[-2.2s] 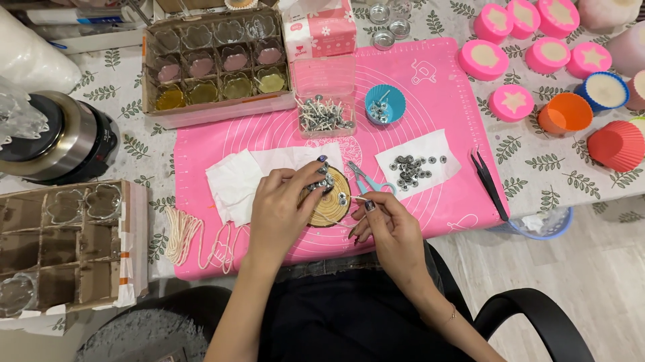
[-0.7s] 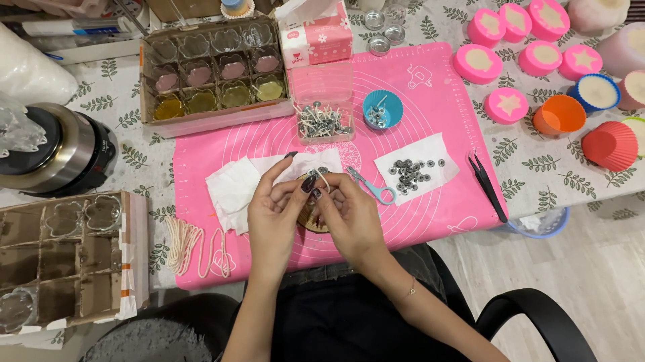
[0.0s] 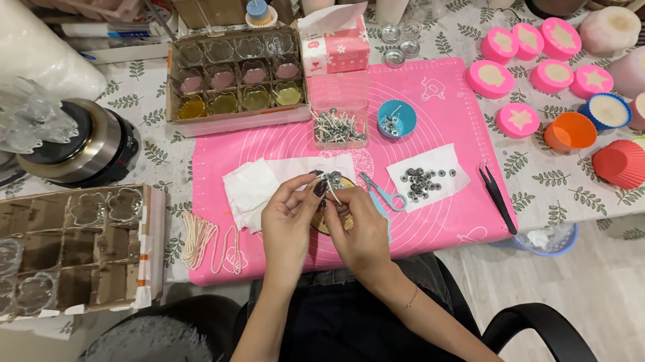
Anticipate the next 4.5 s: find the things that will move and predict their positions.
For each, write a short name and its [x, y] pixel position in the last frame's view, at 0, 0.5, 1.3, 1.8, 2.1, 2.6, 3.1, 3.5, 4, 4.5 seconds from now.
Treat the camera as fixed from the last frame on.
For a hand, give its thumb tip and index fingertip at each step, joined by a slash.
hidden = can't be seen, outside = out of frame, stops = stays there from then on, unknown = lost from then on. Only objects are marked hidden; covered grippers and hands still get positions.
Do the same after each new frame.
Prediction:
black tweezers: [498, 199] [498, 199] [498, 199] [498, 199] [502, 198] [446, 199] [424, 203] [394, 227] [392, 221] [390, 222]
round metal wick tab: hidden hidden [307, 191] [325, 190] [336, 190] [348, 191] [345, 192] [343, 192] [342, 193] hidden
left hand: [317, 191]/[315, 177] [299, 186]/[295, 170] [291, 193]/[291, 176] [294, 197]/[292, 183] [323, 191]/[325, 176] [336, 194]/[336, 178] [338, 197]/[331, 185] [330, 197]/[325, 185] [328, 198]/[322, 189] [329, 196]/[318, 181]
right hand: [327, 206]/[333, 196] [332, 204]/[337, 192] [328, 208]/[323, 198] [415, 194]/[421, 176] [499, 202]/[510, 194] [430, 210]/[416, 182] [396, 205]/[405, 193] [366, 222]/[379, 208] [365, 218]/[374, 206] [367, 215]/[368, 210]

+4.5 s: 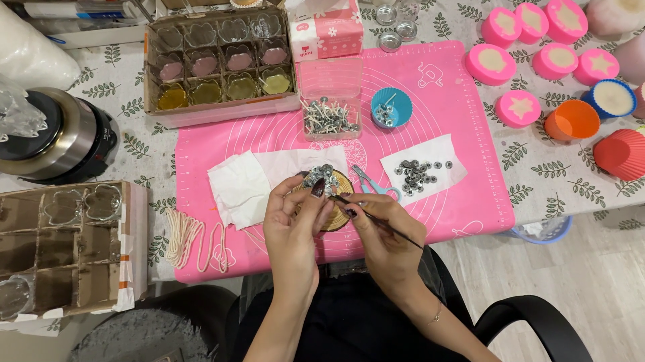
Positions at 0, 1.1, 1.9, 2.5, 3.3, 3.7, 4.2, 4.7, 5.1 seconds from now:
black tweezers: [379, 221] [383, 203] [374, 203] [371, 222] [368, 229] [373, 225] [388, 199] [380, 217] [378, 221]
left hand: [315, 195]/[303, 178] [313, 187]/[304, 173] [311, 189]/[307, 173] [314, 196]/[318, 179] [311, 194]/[322, 184] [312, 197]/[319, 190] [313, 193]/[321, 188] [314, 196]/[320, 190] [316, 197]/[321, 194]
right hand: [355, 214]/[356, 209] [361, 195]/[364, 193] [346, 197]/[355, 191] [345, 214]/[354, 205] [340, 220]/[354, 211] [341, 219]/[356, 207] [369, 190]/[373, 193] [353, 214]/[364, 206] [350, 214]/[362, 205]

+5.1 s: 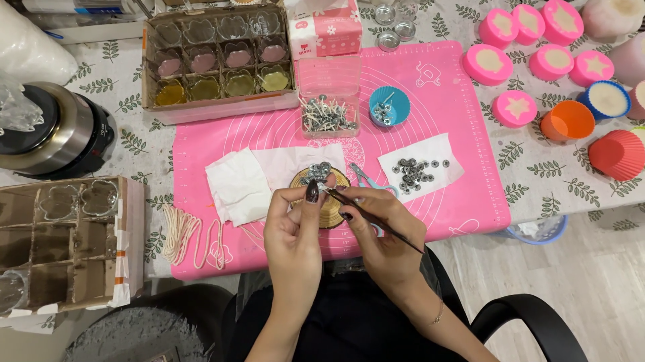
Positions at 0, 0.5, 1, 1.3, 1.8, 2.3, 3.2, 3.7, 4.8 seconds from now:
black tweezers: [375, 220] [381, 191] [395, 190] [436, 185] [466, 195] [483, 192] [503, 176] [487, 176] [482, 181]
round metal wick tab: [321, 187] [326, 184] [340, 177] hidden hidden hidden hidden [277, 181] hidden
left hand: [313, 196]/[318, 193] [314, 192]/[321, 184] [327, 185]/[339, 175] [315, 186]/[324, 180] [411, 228]/[409, 221] [443, 212]/[447, 182] [381, 186]/[385, 175] [270, 187]/[276, 174] [288, 199]/[294, 185]
right hand: [346, 213]/[358, 204] [373, 185]/[373, 193] [386, 183]/[384, 191] [415, 178]/[417, 178] [443, 191]/[448, 187] [459, 187]/[465, 186] [487, 172]/[492, 165] [454, 184]/[462, 184] [314, 206]/[313, 199]

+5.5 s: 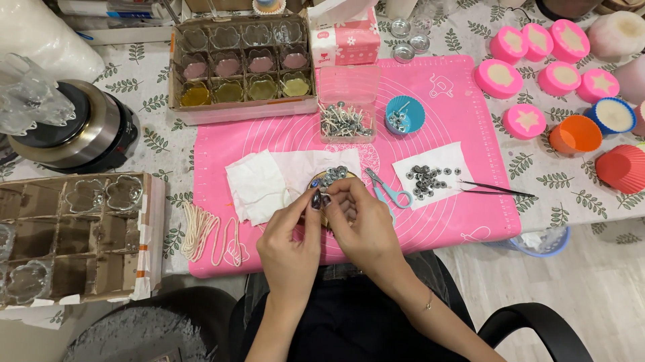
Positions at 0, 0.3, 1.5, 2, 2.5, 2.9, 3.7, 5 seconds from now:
light blue scissors: [385, 190] [385, 190] [379, 196] [356, 245] [337, 242] [336, 233] [390, 225] [379, 197]
short white wick piece: hidden hidden [316, 200] [315, 195] [321, 193] [326, 191] hidden hidden
left hand: [314, 205]/[310, 187] [313, 205]/[309, 188] [303, 205]/[311, 199] [300, 199]/[304, 191] [307, 198]/[313, 194] [312, 199]/[317, 195] [324, 143]/[323, 129] [306, 203]/[304, 179]
right hand: [331, 202]/[330, 195] [330, 202]/[327, 197] [386, 214]/[393, 185] [361, 249]/[341, 231] [341, 250]/[314, 234] [346, 243]/[319, 232] [394, 242]/[368, 215] [357, 227]/[349, 222]

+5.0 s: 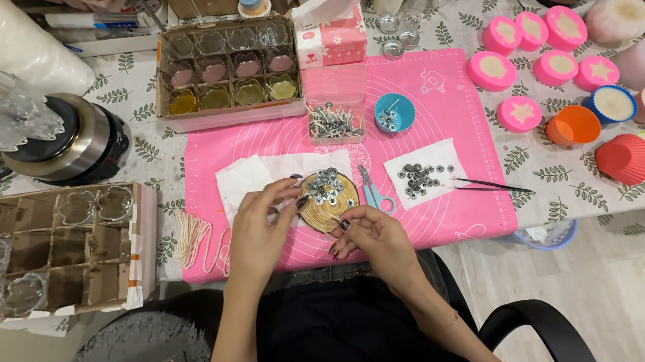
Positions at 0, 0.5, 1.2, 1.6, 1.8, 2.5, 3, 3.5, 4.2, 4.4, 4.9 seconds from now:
black tweezers: [493, 186] [493, 186] [493, 186] [493, 186] [493, 186] [493, 186] [488, 186] [428, 208] [396, 224] [391, 225] [435, 222]
short white wick piece: [336, 217] [336, 221] [337, 220] [342, 234] [347, 236] [347, 225] hidden hidden hidden hidden hidden
round metal wick tab: [350, 203] [350, 203] [350, 203] [350, 203] [350, 203] [350, 203] [350, 203] [350, 203] [350, 203] [350, 203] [412, 186]
left hand: [296, 203]/[294, 178] [304, 200]/[299, 179] [375, 168]/[381, 150] [345, 205]/[346, 182] [348, 203]/[349, 183] [314, 201]/[314, 180] [254, 192]/[271, 169] [276, 203]/[246, 142] [309, 202]/[291, 164] stops
right hand: [349, 225]/[342, 220] [349, 225]/[342, 221] [350, 228]/[344, 220] [355, 240]/[347, 236] [360, 240]/[353, 238] [361, 229]/[356, 220] [475, 207]/[478, 181] [436, 189]/[424, 181] [376, 217]/[379, 208] [370, 218]/[374, 210] [420, 202]/[427, 198]

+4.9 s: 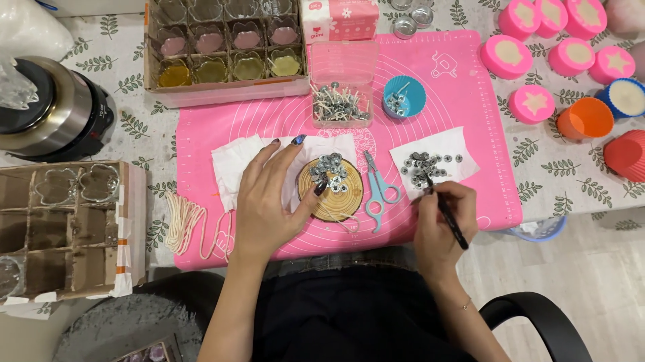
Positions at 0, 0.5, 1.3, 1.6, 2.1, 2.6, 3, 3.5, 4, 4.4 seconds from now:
black tweezers: [447, 213] [422, 208] [435, 204] [436, 204] [376, 215] [392, 216] [447, 194] [415, 191] [475, 172] [383, 191]
round metal wick tab: [344, 188] [344, 188] [413, 167] hidden hidden hidden hidden hidden hidden hidden
round metal wick tab: [336, 188] [336, 188] [336, 188] [336, 188] [336, 188] [345, 188] [430, 166] hidden hidden hidden
left hand: [316, 188]/[297, 147] [299, 179]/[297, 147] [303, 178]/[285, 140] [303, 179]/[286, 140] [302, 178]/[284, 140] [300, 179]/[284, 139] [295, 179]/[283, 142] [299, 179]/[290, 147] [306, 183]/[298, 150] [300, 182]/[289, 144]
right hand: [432, 192]/[439, 188] [399, 199]/[404, 187] [417, 186]/[424, 178] [422, 189]/[436, 178] [355, 207]/[360, 198] [370, 203]/[373, 197] [430, 182]/[441, 171] [399, 185]/[403, 168] [459, 164]/[447, 148] [372, 193]/[368, 179]

